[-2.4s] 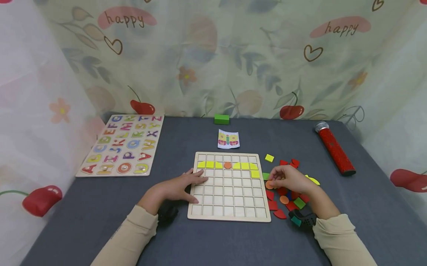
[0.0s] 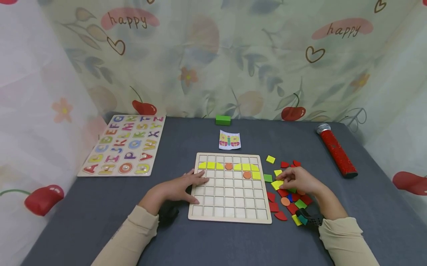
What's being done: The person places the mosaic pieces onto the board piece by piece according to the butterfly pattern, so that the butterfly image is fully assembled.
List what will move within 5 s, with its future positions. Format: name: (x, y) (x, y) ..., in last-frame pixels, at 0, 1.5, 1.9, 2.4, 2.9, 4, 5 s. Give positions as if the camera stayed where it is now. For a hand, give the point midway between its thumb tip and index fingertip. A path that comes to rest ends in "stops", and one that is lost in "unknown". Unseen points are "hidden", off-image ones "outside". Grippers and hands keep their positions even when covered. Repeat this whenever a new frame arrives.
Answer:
yellow square piece: (277, 185) (261, 178) (245, 173) (238, 174) stops
green square piece: (268, 178) (268, 178) (268, 178) hidden hidden (268, 178) (237, 173)
right hand: (276, 182) (260, 174) (245, 169) (238, 171) (245, 171) (265, 176) (236, 168)

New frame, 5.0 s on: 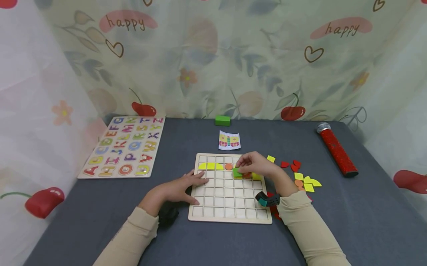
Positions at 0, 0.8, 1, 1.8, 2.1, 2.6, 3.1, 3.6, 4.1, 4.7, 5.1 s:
green square piece: (237, 173) (228, 175) stops
yellow square piece: hidden (279, 174) (279, 174) (279, 174) (279, 174) (279, 174) (279, 174) (262, 167) (232, 167) (219, 174) (219, 174)
right hand: (236, 168) (229, 172) (230, 172) (266, 167) (276, 167) (277, 172) (277, 170) (260, 162) (232, 164) (220, 171) (221, 170)

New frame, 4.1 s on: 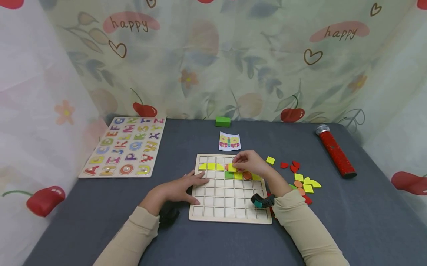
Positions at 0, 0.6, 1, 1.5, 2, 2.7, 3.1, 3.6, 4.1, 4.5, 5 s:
yellow square piece: (232, 168) (220, 174) stops
orange circle piece: (298, 184) (298, 184) (298, 184) (298, 184) (298, 184) (298, 184) (298, 183) (296, 183) (294, 179) (274, 170) (236, 167)
right hand: (232, 164) (220, 171) (222, 170) (249, 168) (279, 170) (295, 181) (295, 182) (293, 182) (291, 175) (271, 166) (235, 164)

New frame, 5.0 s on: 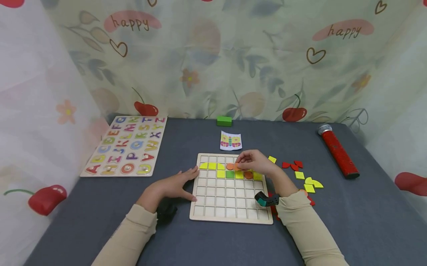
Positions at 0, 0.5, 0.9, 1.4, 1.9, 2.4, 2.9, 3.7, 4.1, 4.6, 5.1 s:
orange circle piece: (237, 167) (213, 173) stops
yellow square piece: (272, 160) (272, 160) (272, 160) (272, 160) (272, 160) (272, 160) (271, 161) (270, 160) (271, 159) (256, 153) (226, 161)
right hand: (236, 163) (214, 168) (212, 171) (212, 171) (227, 164) (256, 152) (268, 154) (268, 159) (269, 159) (254, 151) (226, 157)

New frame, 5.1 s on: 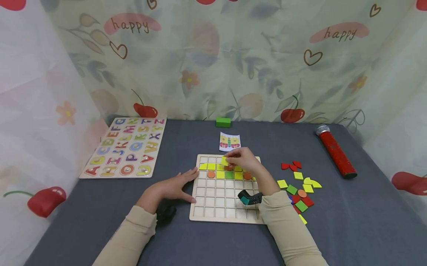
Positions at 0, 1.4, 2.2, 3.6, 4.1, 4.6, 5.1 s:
yellow square piece: (225, 161) (203, 174) stops
yellow quarter-circle piece: (316, 184) (316, 184) (316, 184) (316, 184) (315, 183) (288, 173) (246, 178)
right hand: (225, 158) (211, 168) (251, 174) (311, 180) (310, 179) (283, 171) (244, 174)

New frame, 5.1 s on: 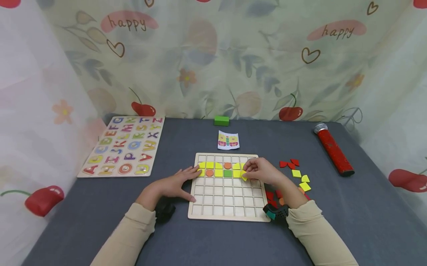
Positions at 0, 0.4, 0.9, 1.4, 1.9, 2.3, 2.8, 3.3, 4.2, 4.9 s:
yellow quarter-circle piece: (244, 176) (218, 179) (202, 179) stops
yellow square piece: (280, 182) (280, 182) (280, 182) (280, 182) (280, 182) (280, 182) (280, 182) (280, 181) (268, 171) (223, 173)
right hand: (242, 172) (218, 175) (203, 177) (202, 177) (220, 175) (247, 172) (270, 175) (277, 178) (265, 167) (223, 169)

